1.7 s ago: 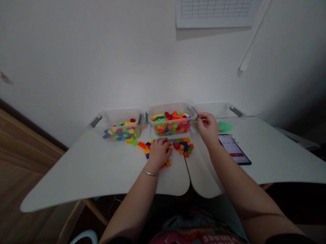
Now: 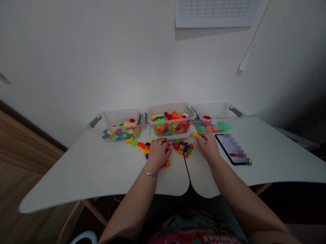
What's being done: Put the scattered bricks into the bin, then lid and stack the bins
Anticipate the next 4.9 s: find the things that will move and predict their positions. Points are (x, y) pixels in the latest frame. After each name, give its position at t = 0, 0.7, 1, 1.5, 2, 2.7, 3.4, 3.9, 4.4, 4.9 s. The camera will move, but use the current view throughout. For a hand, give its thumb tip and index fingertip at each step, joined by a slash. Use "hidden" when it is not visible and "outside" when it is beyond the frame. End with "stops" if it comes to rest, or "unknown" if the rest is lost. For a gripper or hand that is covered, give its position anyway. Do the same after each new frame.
flat yellow brick: (196, 135) (184, 108) hidden hidden hidden hidden hidden hidden hidden hidden
small orange brick: (192, 146) (192, 146) (192, 146) (192, 146) (191, 145) (194, 144) (191, 110) hidden hidden hidden
left hand: (170, 149)/(170, 146) (170, 149)/(170, 145) (170, 149)/(170, 146) (170, 148)/(170, 146) (170, 148)/(170, 146) (170, 148)/(171, 146) (169, 149)/(170, 146) (168, 147)/(170, 143) (147, 144)/(145, 141) (149, 140)/(144, 135)
right hand: (197, 138)/(196, 134) (184, 111)/(187, 110) (183, 112)/(183, 112) (192, 135)/(190, 133) (191, 146)/(188, 143) (193, 146)/(191, 142) (190, 113)/(191, 109) (182, 114)/(181, 112) (187, 134)/(184, 131) (185, 143)/(181, 141)

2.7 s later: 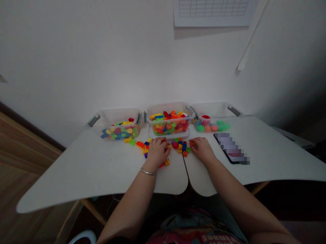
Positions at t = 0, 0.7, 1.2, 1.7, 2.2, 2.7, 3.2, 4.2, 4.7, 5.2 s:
small orange brick: (192, 144) (190, 109) hidden hidden hidden hidden hidden hidden hidden hidden
long orange brick: (140, 144) (140, 144) (140, 144) (141, 143) (142, 142) (168, 140) (174, 143) hidden hidden hidden
large yellow brick: hidden hidden hidden hidden hidden (173, 141) (180, 144) (186, 137) (190, 108) (181, 110)
left hand: (169, 147)/(169, 145) (168, 148)/(169, 145) (166, 146)/(168, 142) (145, 143)/(143, 140) (147, 140)/(143, 134) (172, 142)/(172, 134) (177, 147)/(176, 136) (169, 145)/(170, 141) (168, 146)/(170, 139) (168, 147)/(170, 138)
right hand: (192, 145)/(189, 142) (188, 112)/(190, 108) (181, 114)/(180, 111) (185, 134)/(182, 130) (184, 142)/(179, 140) (179, 145)/(177, 138) (179, 146)/(177, 140) (184, 139)/(186, 134) (188, 112)/(190, 105) (182, 112)/(183, 109)

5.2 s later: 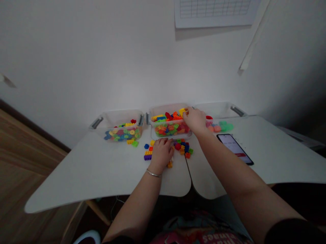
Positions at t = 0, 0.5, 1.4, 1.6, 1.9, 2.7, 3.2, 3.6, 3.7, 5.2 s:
rounded red brick: (178, 146) (178, 146) (179, 147) (178, 146) (179, 142) (184, 111) (186, 116) stops
small green brick: (191, 151) (191, 151) (191, 151) (191, 151) (191, 151) (191, 151) (191, 151) (191, 149) (192, 149) (173, 115)
left hand: (171, 148)/(173, 140) (171, 148)/(173, 141) (172, 147)/(172, 145) stops
right hand: (185, 113)/(186, 110) (185, 137)/(183, 134) (178, 150)/(177, 147) (178, 149)/(177, 145) (178, 145)/(177, 141) (183, 112)/(183, 109) (188, 115)/(184, 112) (191, 151)/(187, 143) (191, 152)/(187, 144) (171, 116)/(173, 114)

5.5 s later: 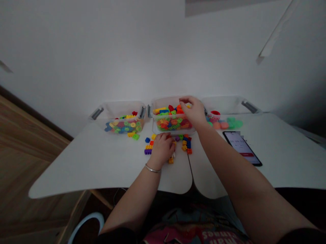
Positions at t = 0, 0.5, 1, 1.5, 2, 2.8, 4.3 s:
small yellow brick: (184, 148) (184, 148) (184, 146) (184, 144) (194, 111) hidden hidden
small yellow brick: (184, 142) (184, 142) (184, 142) (184, 142) (184, 142) (184, 142) (189, 116)
right hand: (180, 104)/(178, 102) (187, 142)/(184, 138) (184, 149)/(181, 143) (184, 147)/(182, 142) (192, 116)/(194, 110) (185, 113)/(182, 113) (189, 121)/(188, 113)

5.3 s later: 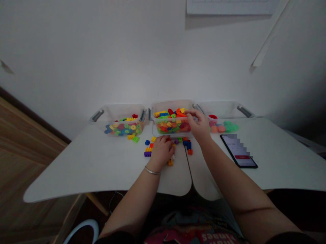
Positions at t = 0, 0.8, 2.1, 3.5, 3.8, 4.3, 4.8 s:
dark blue brick: (185, 143) (190, 143) (183, 111) hidden hidden hidden hidden
blue brick: (189, 145) (189, 145) (189, 145) (195, 143) (197, 135) (190, 102) (179, 115)
right hand: (188, 115)/(184, 114) (186, 145)/(187, 141) (183, 112)/(185, 110) (196, 146)/(192, 141) (196, 138)/(196, 134) (187, 106)/(189, 100) (176, 113)/(177, 108)

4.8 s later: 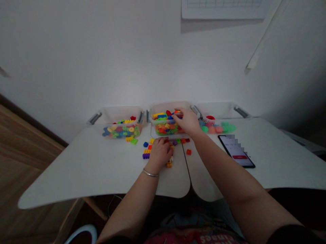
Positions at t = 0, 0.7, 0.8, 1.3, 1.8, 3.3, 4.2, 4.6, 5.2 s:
blue brick: (176, 117) (177, 124) stops
small dark red brick: (187, 140) (188, 139) (188, 139) (189, 139) (198, 140) hidden hidden hidden hidden
small orange brick: (183, 141) (183, 141) (183, 141) (183, 141) (183, 141) (183, 141) (190, 141) (202, 119) (188, 109)
right hand: (173, 115)/(174, 110) (190, 142)/(187, 139) (190, 141)/(188, 139) (188, 141)/(191, 140) (194, 142)/(195, 138) (190, 129)/(187, 127) (187, 143)/(186, 140) (198, 121)/(198, 117) (185, 110)/(185, 107)

